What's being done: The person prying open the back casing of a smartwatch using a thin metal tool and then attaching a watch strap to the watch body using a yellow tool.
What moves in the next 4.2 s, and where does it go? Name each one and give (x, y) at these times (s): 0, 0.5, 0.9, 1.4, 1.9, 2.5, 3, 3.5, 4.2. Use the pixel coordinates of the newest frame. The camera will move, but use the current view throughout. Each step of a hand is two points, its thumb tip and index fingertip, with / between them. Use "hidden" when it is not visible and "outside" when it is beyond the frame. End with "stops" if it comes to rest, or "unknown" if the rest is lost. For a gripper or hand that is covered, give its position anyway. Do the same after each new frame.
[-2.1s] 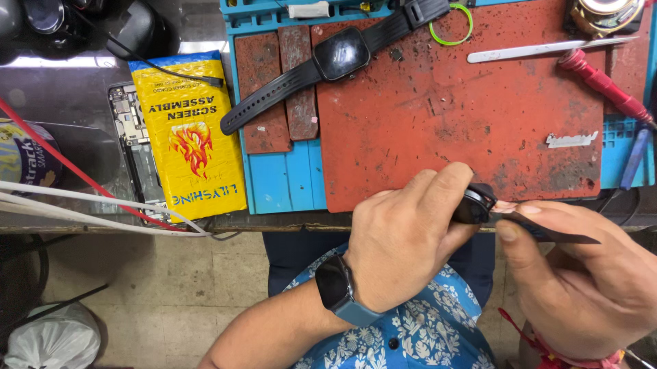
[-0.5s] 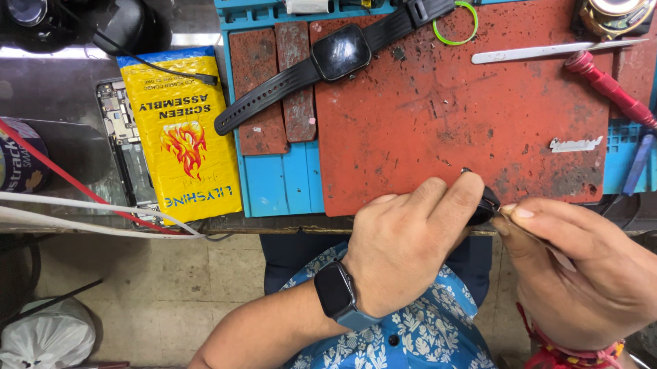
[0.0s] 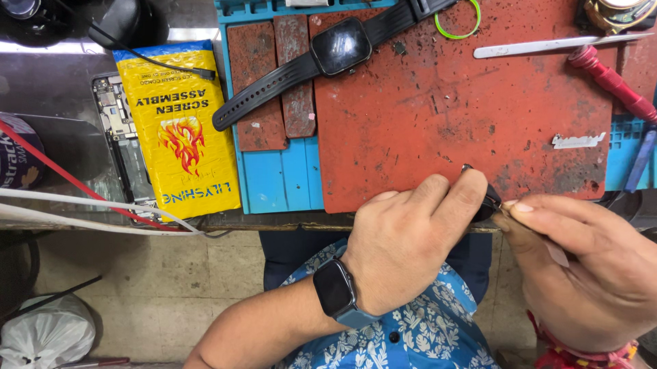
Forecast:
round black smartwatch: (488, 202) (489, 199) (452, 171) (444, 174) (436, 173) (427, 174) (398, 154) (429, 183) (409, 197)
black watch strap half with holes: hidden hidden (429, 270) (442, 249) (478, 214) (463, 218) (504, 144) (481, 144) (472, 213)
thin metal pry tool with blue logo: (536, 236) (547, 207) (563, 214) (503, 201) (523, 219) (515, 216) (465, 245) (508, 204) (572, 240)
left hand: (458, 216)/(478, 170) (476, 223)/(485, 150) (488, 215)/(462, 126) (463, 207)/(445, 141) (455, 198)/(426, 160) (434, 196)/(422, 155) (392, 170)/(380, 141) (429, 205)/(431, 174) (384, 216)/(437, 170)
right hand: (512, 219)/(526, 211) (517, 207)/(533, 195) (565, 217)/(551, 209) (491, 201)/(506, 187) (555, 226)/(545, 185) (498, 210)/(522, 189) (455, 266)/(447, 237) (527, 207)/(498, 186) (487, 205)/(567, 216)

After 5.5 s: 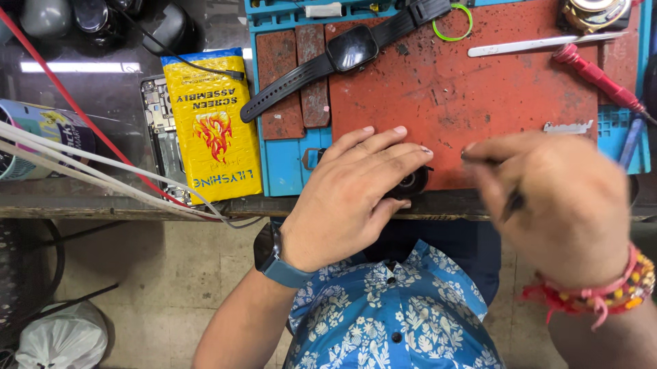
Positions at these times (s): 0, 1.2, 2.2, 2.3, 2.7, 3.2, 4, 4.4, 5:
round black smartwatch: (409, 180) (428, 176) (417, 176) (416, 174) (417, 180) stops
thin metal pry tool with blue logo: (513, 202) (482, 182) (521, 174) (534, 168) (482, 181) (442, 192) (428, 192) (426, 195) hidden
left hand: (400, 205)/(427, 155) (418, 186)/(431, 161) (443, 189)/(414, 149) (439, 178)/(414, 146) (431, 182)/(413, 150) (429, 179)/(409, 154) (423, 183)/(410, 162) (427, 180)/(407, 167) (426, 178)/(408, 162)
right hand: (476, 169)/(503, 181) (468, 187)/(477, 165) (494, 185)/(524, 135) (518, 176)/(516, 140) (463, 188)/(474, 163) (442, 190)/(457, 176) (430, 191)/(438, 177) (430, 193)/(437, 181) (427, 192)/(435, 184)

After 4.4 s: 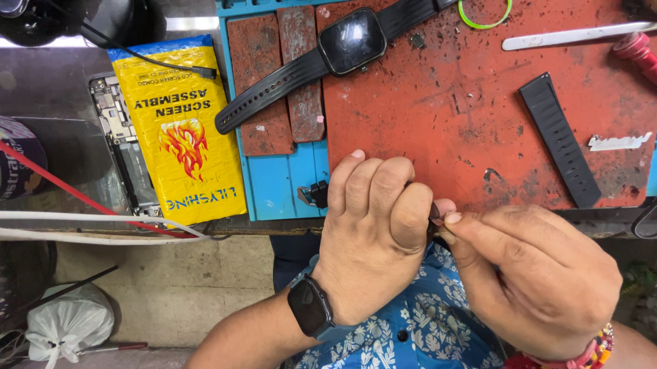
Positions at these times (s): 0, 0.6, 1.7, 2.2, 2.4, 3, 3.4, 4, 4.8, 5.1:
round black smartwatch: (432, 217) (431, 213) (429, 211) (446, 211) (477, 199) (461, 193) (460, 170) (463, 173) (446, 173) (448, 172)
thin metal pry tool with blue logo: (442, 225) hidden (463, 224) (519, 245) (539, 228) (522, 193) (520, 183) (552, 187) (493, 176) (483, 180)
left hand: (444, 201)/(420, 194) (442, 198)/(422, 189) (457, 205)/(430, 166) (475, 234)/(447, 182) (519, 228)/(467, 191) (473, 216)/(449, 192) (466, 188)/(446, 159) (465, 192)/(449, 163) (449, 194)/(423, 173) (452, 188)/(422, 174)
right hand: (447, 221)/(459, 212) (444, 219)/(455, 216) (472, 226)/(482, 209) (528, 237)/(538, 203) (560, 227)/(572, 197) (508, 201)/(512, 178) (538, 180)/(596, 146) (552, 190)/(547, 167) (489, 181)/(511, 163) (486, 183)/(517, 169)

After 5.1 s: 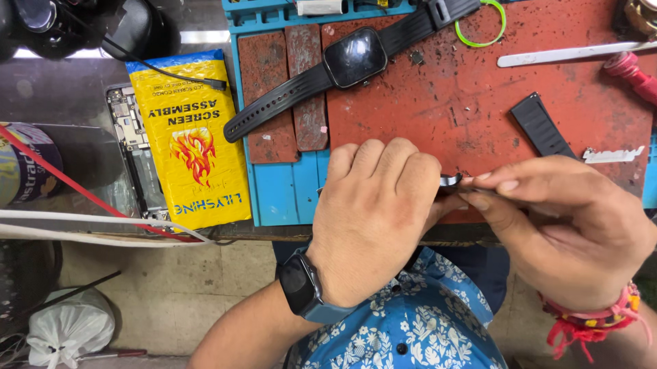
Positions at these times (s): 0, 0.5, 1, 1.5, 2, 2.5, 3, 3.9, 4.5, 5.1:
thin metal pry tool with blue logo: (483, 191) (478, 217) (471, 218) (468, 220) (478, 218) (482, 198) (479, 209) (469, 219) (466, 218) (483, 181)
left hand: (452, 199)/(423, 185) (433, 189)/(423, 183) (430, 192)/(427, 186) (436, 198)/(430, 194) (437, 199)/(434, 190) (436, 192)/(431, 178) (439, 195)/(428, 177) (432, 204)/(432, 181) (435, 204)/(437, 178) (445, 196)/(436, 184)
right hand: (485, 193)/(515, 181) (468, 207)/(487, 205) (479, 216)/(484, 212) (478, 229)/(480, 213) (493, 218)/(483, 207) (481, 200)/(508, 187) (460, 209)/(496, 201) (468, 212)/(484, 209) (469, 218)/(481, 208) (489, 187)/(504, 180)

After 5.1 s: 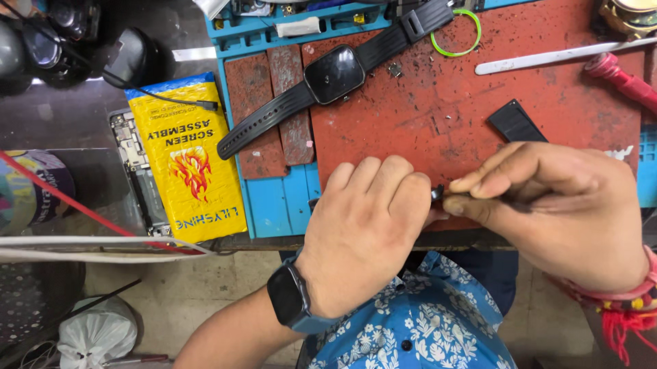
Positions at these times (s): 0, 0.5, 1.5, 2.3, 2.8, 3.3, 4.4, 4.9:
round black smartwatch: (435, 194) (426, 198) (437, 214) (448, 193) (466, 219) hidden (498, 190) (499, 196)
thin metal pry tool with blue logo: (464, 195) (484, 191) (516, 224) (479, 226) (548, 212) (575, 226) (553, 201) (558, 222)
left hand: (424, 212)/(413, 201) (430, 219)/(425, 142) (430, 226)/(433, 200) (458, 226)/(446, 151) (460, 225)/(471, 200) (439, 226)/(468, 205) (492, 214)/(488, 168) (482, 201)/(487, 174)
right hand: (470, 201)/(483, 194) (473, 197)/(496, 188) (498, 221)/(508, 212) (482, 219)/(482, 212) (522, 221)/(540, 182) (625, 223)/(536, 192) (524, 195)/(545, 178) (515, 198)/(532, 190)

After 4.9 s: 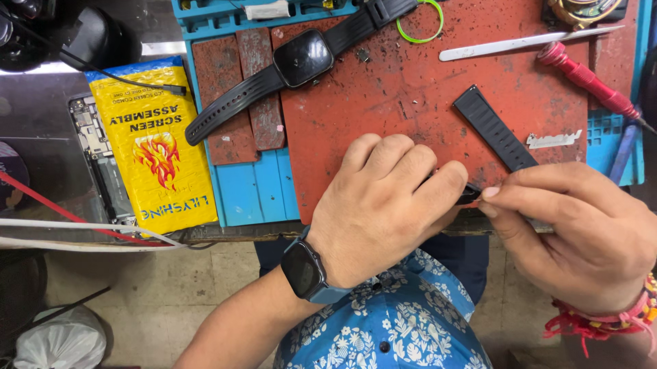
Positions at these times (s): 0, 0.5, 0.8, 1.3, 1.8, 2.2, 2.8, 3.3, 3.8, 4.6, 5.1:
round black smartwatch: (468, 194) (468, 184) (473, 187) (483, 195) (480, 194) (480, 192) (458, 178) (413, 200) (382, 212) (349, 213) (348, 212)
thin metal pry tool with blue logo: (526, 218) (531, 221) (530, 226) (530, 221) (521, 217) (531, 214) (565, 195) (557, 194) (573, 176) (561, 175) (561, 175)
left hand: (453, 199)/(455, 172) (471, 206)/(451, 160) (470, 200)/(457, 169) (458, 200)/(457, 188) (456, 200)/(453, 193) (458, 197)/(452, 189) (464, 213)/(451, 153) (428, 214)/(405, 199) (400, 226)/(402, 176) (352, 226)/(342, 179) outside/(464, 351)
right hand: (484, 195)/(500, 187) (490, 191)/(500, 179) (488, 193)/(495, 183) (490, 208)/(499, 189) (483, 204)/(497, 192) (494, 213)/(503, 196) (575, 203)/(591, 176) (552, 197)/(573, 163) (556, 181)/(589, 157) outside (541, 360)/(523, 329)

